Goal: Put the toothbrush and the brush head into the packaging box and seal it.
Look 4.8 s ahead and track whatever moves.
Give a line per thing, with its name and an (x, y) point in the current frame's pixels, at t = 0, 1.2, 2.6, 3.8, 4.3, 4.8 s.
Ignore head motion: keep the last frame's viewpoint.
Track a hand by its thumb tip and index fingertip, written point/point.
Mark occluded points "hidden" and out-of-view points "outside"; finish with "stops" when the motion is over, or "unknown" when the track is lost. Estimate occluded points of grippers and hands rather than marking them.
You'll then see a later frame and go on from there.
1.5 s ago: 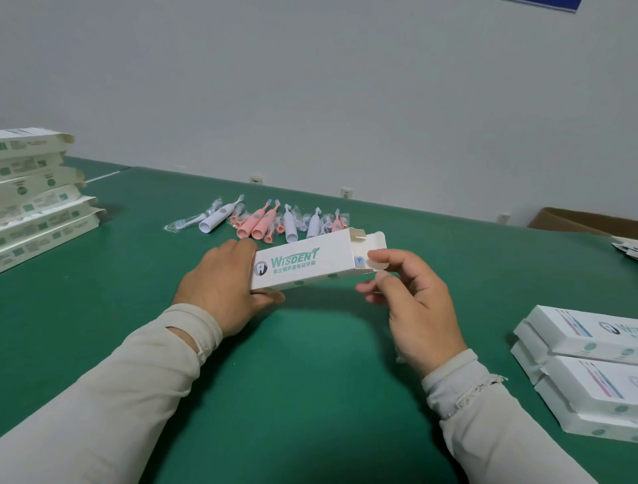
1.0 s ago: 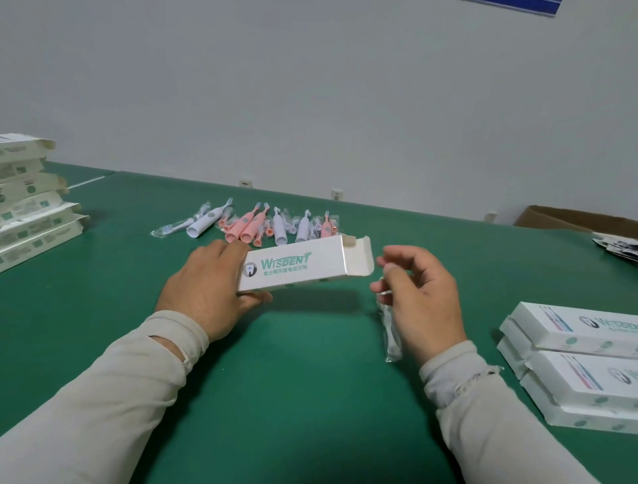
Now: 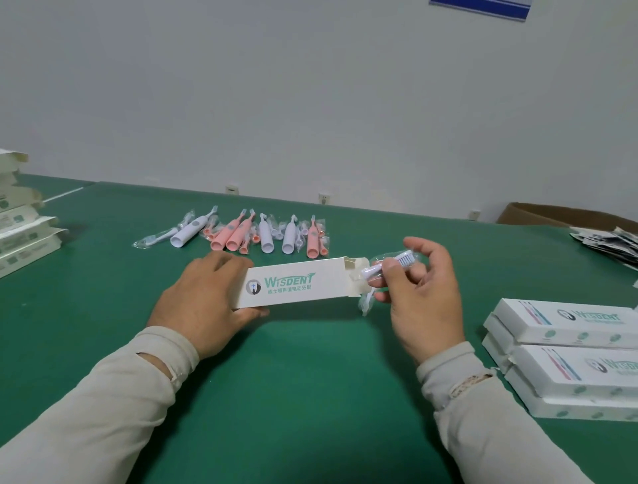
wrapped white brush head: (367, 300) hidden (364, 270) hidden hidden hidden
left hand: (267, 306)/(254, 267) (278, 315)/(267, 270) (259, 299)/(242, 267) (274, 313)/(258, 274) (271, 314)/(257, 276) (275, 320)/(263, 277)
right hand: (387, 259)/(401, 241) (362, 287)/(357, 277) (386, 271)/(381, 273) (371, 294)/(381, 284) (378, 301)/(364, 251) (361, 293)/(347, 270)

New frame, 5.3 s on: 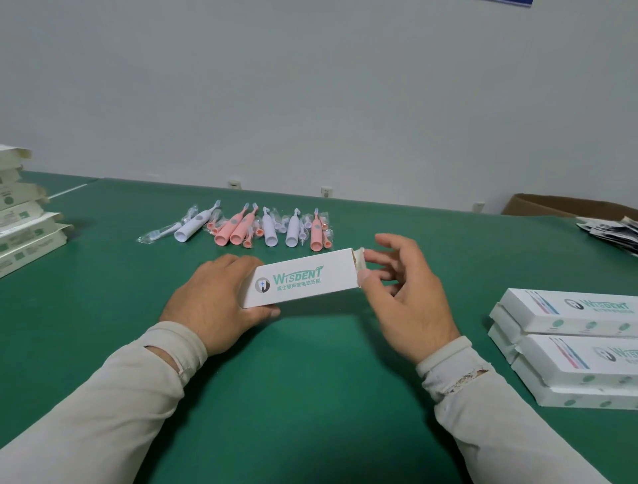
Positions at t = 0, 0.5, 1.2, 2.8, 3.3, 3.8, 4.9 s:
white Wisdent toothbrush box: (295, 278) (298, 281) (298, 281) outside outside (542, 341) (542, 341)
white Wisdent toothbrush box: (12, 157) (12, 157) (12, 157) (12, 157) (12, 157) (12, 157) outside
left hand: (280, 307)/(265, 269) (281, 307)/(268, 268) (282, 308)/(268, 267) (611, 357)/(580, 300) (616, 377)/(577, 334) (372, 295)/(346, 306) outside
right hand: (363, 270)/(370, 240) (368, 271)/(362, 259) (367, 273)/(363, 276) unknown

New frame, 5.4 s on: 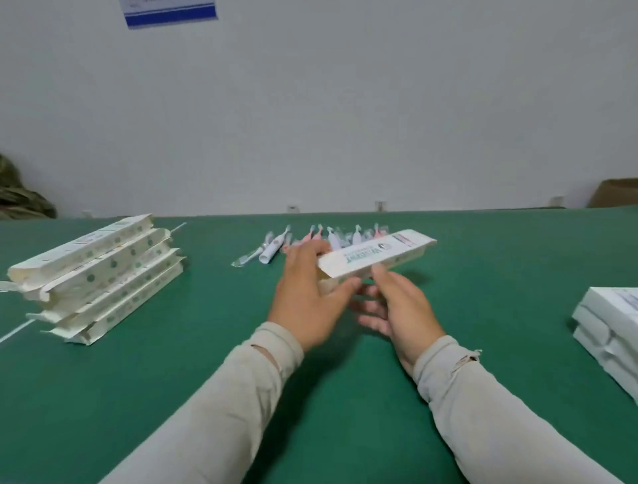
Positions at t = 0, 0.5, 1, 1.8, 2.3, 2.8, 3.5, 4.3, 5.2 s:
white Wisdent toothbrush box: (374, 254) (364, 288) (294, 277) (302, 267) (299, 272) (296, 270) (364, 274) (335, 290) (340, 292)
left hand: (355, 280)/(335, 248) (352, 258)/(375, 276) (293, 246)/(315, 246) (330, 255)/(341, 256) (313, 248)/(333, 253) (316, 248)/(326, 248) (349, 312)/(334, 277) (350, 303)/(339, 267) (355, 306)/(342, 272)
right hand: (370, 267)/(357, 274) (371, 285)/(351, 291) (362, 275)/(361, 299) (343, 294)/(348, 295) (341, 297)/(345, 285) (345, 293)/(340, 289) (403, 252)/(398, 256) (387, 283)/(375, 264) (389, 288)/(378, 263)

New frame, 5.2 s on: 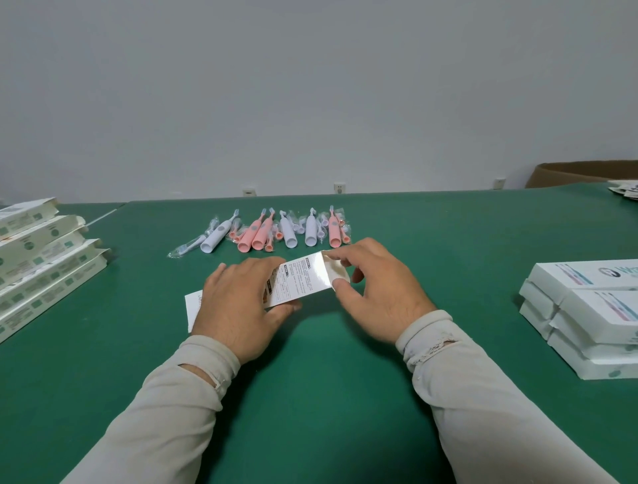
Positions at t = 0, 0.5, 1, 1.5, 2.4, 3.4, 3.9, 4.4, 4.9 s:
white Wisdent toothbrush box: (274, 284) (276, 284) (248, 264) (240, 265) (269, 290) (276, 285) (274, 285) (276, 284) (280, 286)
pink electric toothbrush: (334, 230) (334, 230) (334, 230) (325, 209) (360, 301) (395, 251) (360, 274) (343, 278) (344, 284)
left hand: (299, 298)/(284, 260) (301, 300)/(287, 262) (260, 275)/(245, 252) (254, 280)/(236, 253) (291, 304)/(279, 262) (301, 301)/(290, 259) (299, 301)/(287, 260) (301, 303)/(287, 260) (306, 305)/(293, 261)
right hand: (336, 275)/(324, 248) (337, 284)/(321, 243) (349, 220)/(348, 200) (326, 224)/(324, 226) (368, 301)/(367, 293) (381, 242)/(370, 247) (361, 247)/(353, 275) (350, 279)/(351, 270) (345, 278)/(341, 263)

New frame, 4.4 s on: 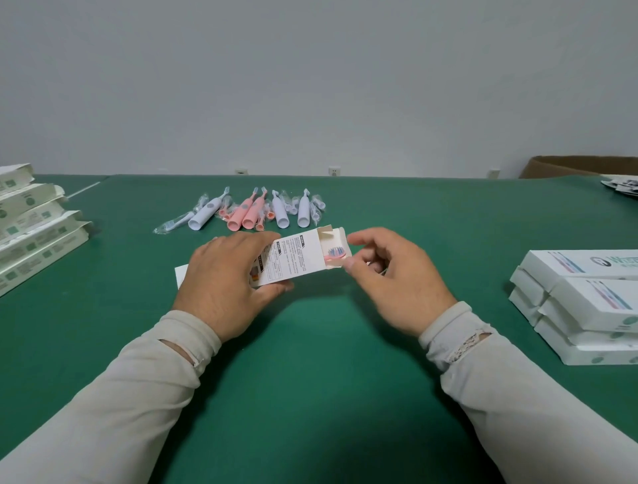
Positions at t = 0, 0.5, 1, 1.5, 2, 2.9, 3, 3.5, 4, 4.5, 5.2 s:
white Wisdent toothbrush box: (266, 262) (270, 264) (282, 257) (285, 260) (285, 262) (289, 262) (288, 261) (292, 262) stops
pink electric toothbrush: (336, 255) (337, 260) (343, 250) (352, 256) hidden hidden hidden hidden hidden hidden hidden
wrapped pink brush head: hidden hidden hidden hidden hidden (371, 275) (379, 259) (385, 237) (382, 238) (370, 242) (361, 253)
left hand: (291, 282)/(278, 238) (296, 285)/(284, 239) (274, 289)/(261, 251) (273, 286)/(262, 248) (276, 289)/(266, 251) (277, 287)/(266, 251) (275, 286)/(265, 249) (279, 287)/(268, 251) (280, 289)/(268, 252) stops
right hand: (343, 259)/(344, 249) (338, 257)/(334, 242) (345, 259)/(345, 251) (346, 260)/(347, 258) (357, 261)/(344, 254) (378, 270)/(377, 256) (385, 260)/(385, 238) (385, 251)/(375, 202) (372, 248)/(373, 210) (369, 250)/(378, 223) (355, 250)/(354, 251)

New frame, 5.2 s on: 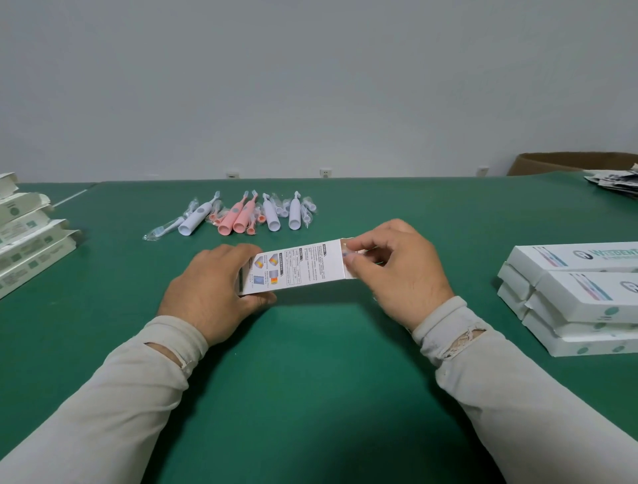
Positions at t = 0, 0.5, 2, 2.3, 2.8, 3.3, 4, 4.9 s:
white Wisdent toothbrush box: (285, 267) (287, 270) (292, 269) (294, 272) (286, 264) (287, 263) (287, 260) (370, 209)
left hand: (275, 294)/(262, 255) (277, 295)/(264, 257) (283, 295)/(271, 259) (285, 299)/(274, 260) (276, 293)/(265, 259) (278, 293)/(265, 258) (275, 285)/(261, 250) (343, 263)/(322, 215)
right hand: (345, 251)/(344, 252) (373, 246)/(371, 243) (350, 245)/(348, 249) (339, 259)/(320, 261) (355, 270)/(343, 233) (346, 255)/(332, 239) (350, 245)/(347, 243) (410, 267)/(408, 279)

